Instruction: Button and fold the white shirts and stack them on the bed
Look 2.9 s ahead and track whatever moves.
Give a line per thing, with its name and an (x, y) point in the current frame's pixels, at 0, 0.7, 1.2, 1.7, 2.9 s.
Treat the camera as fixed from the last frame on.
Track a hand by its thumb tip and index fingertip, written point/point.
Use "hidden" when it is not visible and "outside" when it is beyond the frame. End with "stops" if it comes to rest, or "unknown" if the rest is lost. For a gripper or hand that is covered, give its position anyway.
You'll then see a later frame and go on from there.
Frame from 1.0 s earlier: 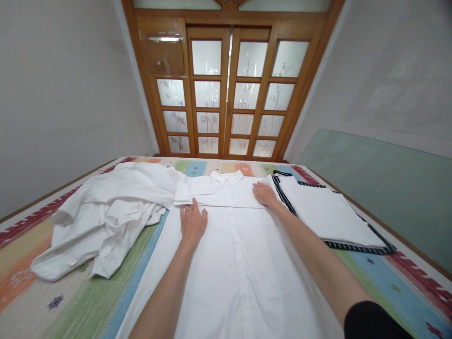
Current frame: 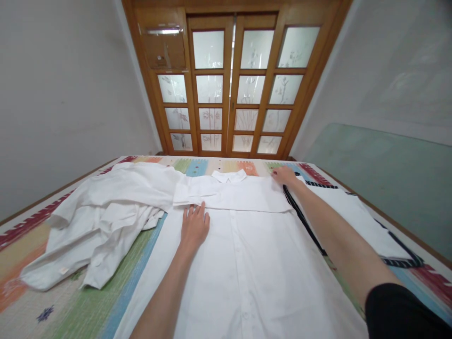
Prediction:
right hand: (273, 173)/(274, 175) (269, 180)/(268, 178) (268, 211)/(276, 203) (284, 206)/(278, 202) (285, 211)/(280, 205)

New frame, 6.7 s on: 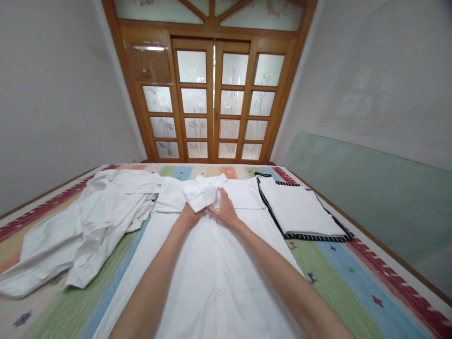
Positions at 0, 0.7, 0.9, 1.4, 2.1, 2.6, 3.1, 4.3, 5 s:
white collared button-up shirt: (214, 245) (216, 247) (216, 248) (215, 247) (214, 239) (214, 237) (215, 240) (215, 253) (217, 261)
left hand: (202, 208)/(210, 198) (198, 210)/(204, 199) (201, 210)/(207, 201) (202, 200)/(202, 195) (172, 184)/(172, 185) (169, 185)/(170, 184) (200, 199)/(196, 191) (168, 228)/(165, 216) (135, 268)/(128, 260)
right hand: (210, 208)/(217, 188) (247, 194)/(248, 188) (252, 187)/(248, 189) (250, 189)/(248, 182) (257, 199)/(251, 195) (255, 197)/(251, 190) (227, 203)/(227, 196) (251, 241)/(248, 224) (297, 268)/(295, 249)

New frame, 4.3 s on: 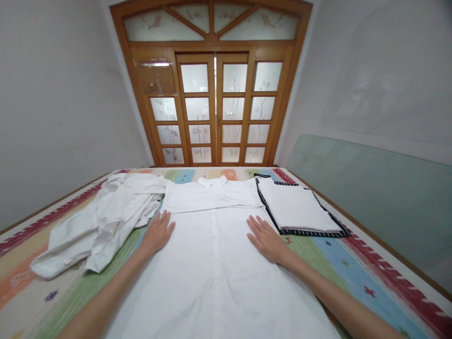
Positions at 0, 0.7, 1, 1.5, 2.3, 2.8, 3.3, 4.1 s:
white collared button-up shirt: (215, 248) (214, 252) (213, 255) (218, 264) (211, 249) (213, 243) (214, 243) (212, 255)
left hand: (172, 224)/(169, 214) (142, 255)/(137, 250) (152, 265)/(144, 274) (131, 306)/(134, 296) (117, 257)/(111, 250) (142, 236)/(139, 236) (152, 247)/(146, 231) (139, 262)/(134, 244)
right hand: (248, 236)/(246, 221) (289, 259)/(290, 243) (283, 268)/(286, 275) (312, 290)/(312, 301) (311, 224)/(317, 234) (282, 220)/(280, 222) (280, 244)/(276, 231) (283, 239)/(280, 232)

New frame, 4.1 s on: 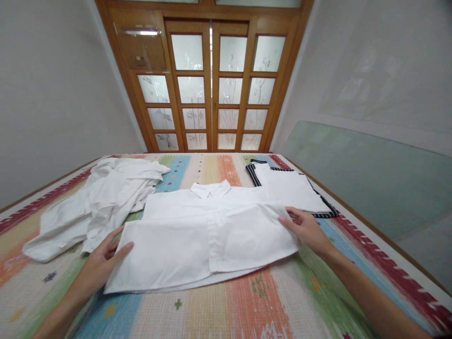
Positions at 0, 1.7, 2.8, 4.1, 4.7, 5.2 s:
left hand: (137, 244)/(131, 228) (128, 229)/(125, 239) (135, 240)/(132, 234) (119, 282)/(114, 276) (121, 280)/(121, 262) (154, 257)/(148, 261)
right hand: (278, 220)/(275, 213) (284, 216)/(288, 222) (283, 230)/(284, 226) (301, 269)/(306, 270) (296, 268)/(296, 254) (273, 244)/(267, 241)

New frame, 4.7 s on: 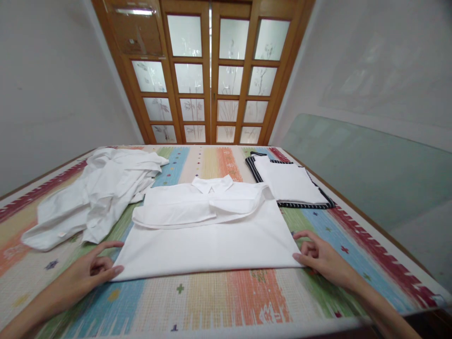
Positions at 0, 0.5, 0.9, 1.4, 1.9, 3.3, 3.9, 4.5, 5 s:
left hand: (122, 267)/(122, 250) (154, 246)/(148, 250) (164, 235)/(167, 218) (176, 219)/(177, 203) (173, 208)/(171, 198) (156, 191)/(155, 191) (156, 190)/(155, 191) (159, 192)/(160, 189) (211, 220)/(211, 205)
right hand: (292, 255)/(292, 243) (271, 233)/(265, 231) (246, 223)/(240, 215) (239, 213)/(236, 202) (244, 200)/(248, 191) (265, 187)/(261, 182) (267, 187)/(264, 181) (265, 190)/(260, 185) (221, 249)/(213, 225)

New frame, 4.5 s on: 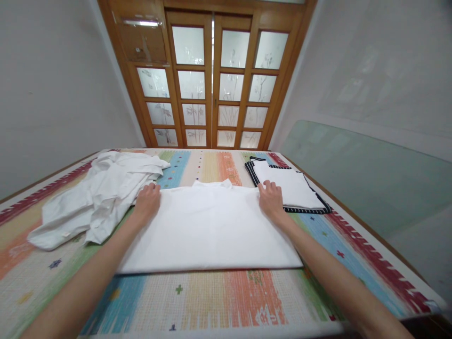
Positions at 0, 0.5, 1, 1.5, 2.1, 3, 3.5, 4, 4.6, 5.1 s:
white collared button-up shirt: (210, 229) (208, 230) (208, 230) (208, 230) (208, 230) (208, 228) (216, 229) (197, 231) stops
left hand: (160, 194)/(161, 192) (210, 222)/(210, 208) (208, 221)/(208, 206) (221, 259)/(221, 233) (222, 262)/(223, 236) (226, 275)/(228, 260) (180, 253)/(189, 253) unknown
right hand: (263, 194)/(259, 190) (219, 251)/(212, 228) (235, 263)/(227, 234) (214, 212)/(212, 201) (202, 188)/(206, 183) (213, 197)/(211, 188) (230, 198)/(231, 194) (242, 204)/(241, 193) (231, 207)/(226, 193) (229, 203)/(225, 191)

